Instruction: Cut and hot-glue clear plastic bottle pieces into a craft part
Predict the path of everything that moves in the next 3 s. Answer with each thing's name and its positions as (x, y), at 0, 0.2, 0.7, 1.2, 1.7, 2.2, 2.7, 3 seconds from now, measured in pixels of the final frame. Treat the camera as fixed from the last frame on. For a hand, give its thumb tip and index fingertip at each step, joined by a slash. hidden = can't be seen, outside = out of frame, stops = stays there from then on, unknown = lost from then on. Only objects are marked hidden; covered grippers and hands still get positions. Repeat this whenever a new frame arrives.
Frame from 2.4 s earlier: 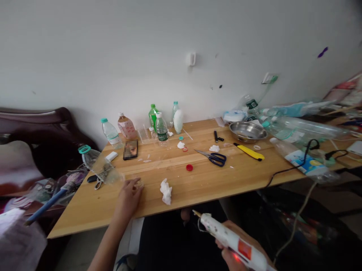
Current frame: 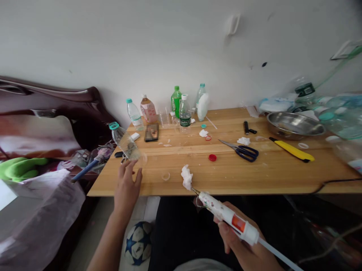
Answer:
white hot glue gun: (227, 217) (229, 220) (236, 218) (250, 234) (246, 237) (246, 242) (256, 241) (252, 216)
clear plastic dome piece: (141, 159) (141, 159) (149, 166) (183, 207) (192, 209) (193, 208) (181, 205) (184, 208)
left hand: (143, 170)/(141, 160) (140, 166)/(136, 158) (150, 170)/(145, 169) (191, 195)/(190, 201) (195, 198)/(194, 201) (193, 201)/(193, 206) (186, 194)/(184, 197) (188, 199)/(187, 205)
right hand: (219, 218)/(216, 225) (220, 220)/(217, 226) (229, 220)/(224, 227) (240, 238)/(234, 247) (233, 240)/(236, 245) (234, 242)/(239, 248) (245, 243)/(232, 240) (250, 219)/(244, 243)

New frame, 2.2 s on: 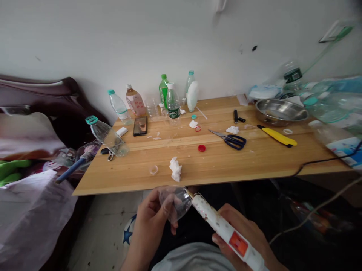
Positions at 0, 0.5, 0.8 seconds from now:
white hot glue gun: (226, 230) (236, 228) (235, 204)
clear plastic dome piece: (175, 202) (163, 200) (166, 203)
left hand: (176, 195)/(177, 200) (169, 188)/(169, 191) (172, 193)/(172, 199)
right hand: (215, 231)/(220, 236) (225, 231)/(214, 229) (232, 207)/(227, 229)

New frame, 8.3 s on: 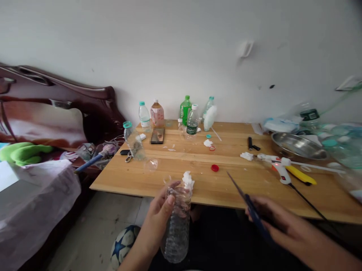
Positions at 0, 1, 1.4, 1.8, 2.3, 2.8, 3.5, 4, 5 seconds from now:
dark blue-handled scissors: hidden (241, 232) (239, 230) (238, 229) (236, 232) (235, 229) (246, 234) (247, 233) (248, 230)
clear ribbed cut bottle body: (176, 224) (197, 231) (197, 227) (196, 228) (191, 232) (199, 236) (212, 230) (207, 225) (206, 217)
left hand: (174, 194)/(179, 184) (201, 220)/(198, 195) (205, 217)/(201, 196) (203, 214)/(199, 195) (201, 223)/(196, 197) (210, 218)/(202, 198) (225, 221)/(215, 199) (221, 219)/(212, 198) (222, 225)/(207, 192)

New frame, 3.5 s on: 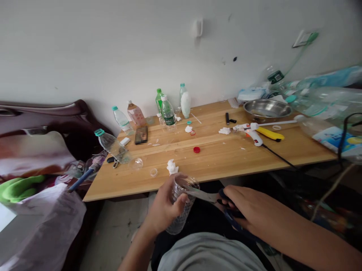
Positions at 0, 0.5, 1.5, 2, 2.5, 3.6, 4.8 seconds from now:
dark blue-handled scissors: (219, 199) (221, 198) (221, 195) (222, 203) (224, 203) (220, 205) (232, 197)
clear ribbed cut bottle body: (182, 204) (181, 202) (180, 196) (183, 210) (182, 209) (183, 205) (181, 210)
left hand: (188, 193)/(187, 178) (190, 193)/(186, 178) (191, 198)/(181, 174) (193, 213)/(190, 183) (193, 208)/(191, 186) (189, 208)/(184, 180) (182, 199)/(182, 176)
right hand: (235, 212)/(227, 209) (234, 210)/(229, 210) (227, 212)/(228, 207) (229, 216)/(232, 212) (231, 212)/(236, 215) (232, 218)/(230, 215) (235, 210)/(234, 199)

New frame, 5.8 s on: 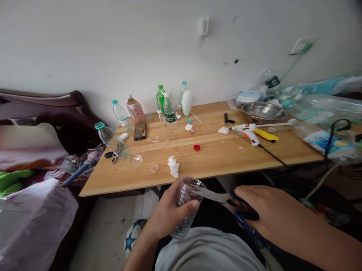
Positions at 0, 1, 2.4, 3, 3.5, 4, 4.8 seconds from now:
dark blue-handled scissors: (228, 199) (229, 199) (229, 203) (233, 203) (238, 197) (231, 204) (231, 203)
clear ribbed cut bottle body: (187, 207) (193, 197) (193, 197) (194, 196) (193, 198) (195, 196) (193, 191)
left hand: (200, 202)/(194, 181) (205, 204)/(196, 178) (206, 208)/(197, 186) (205, 204)/(195, 185) (202, 203)/(192, 177) (202, 206)/(193, 179) (199, 198)/(189, 177)
right hand: (242, 209)/(241, 210) (244, 213)/(240, 209) (242, 217)/(241, 214) (248, 215)/(246, 216) (237, 215)/(239, 198) (243, 216)/(246, 216) (242, 213)/(244, 216)

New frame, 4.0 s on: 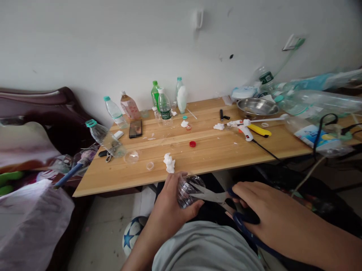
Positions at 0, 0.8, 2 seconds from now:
left hand: (197, 201)/(188, 176) (194, 194)/(184, 173) (189, 191)/(181, 170)
right hand: (236, 210)/(238, 209) (235, 206)/(237, 209) (231, 214)/(230, 215)

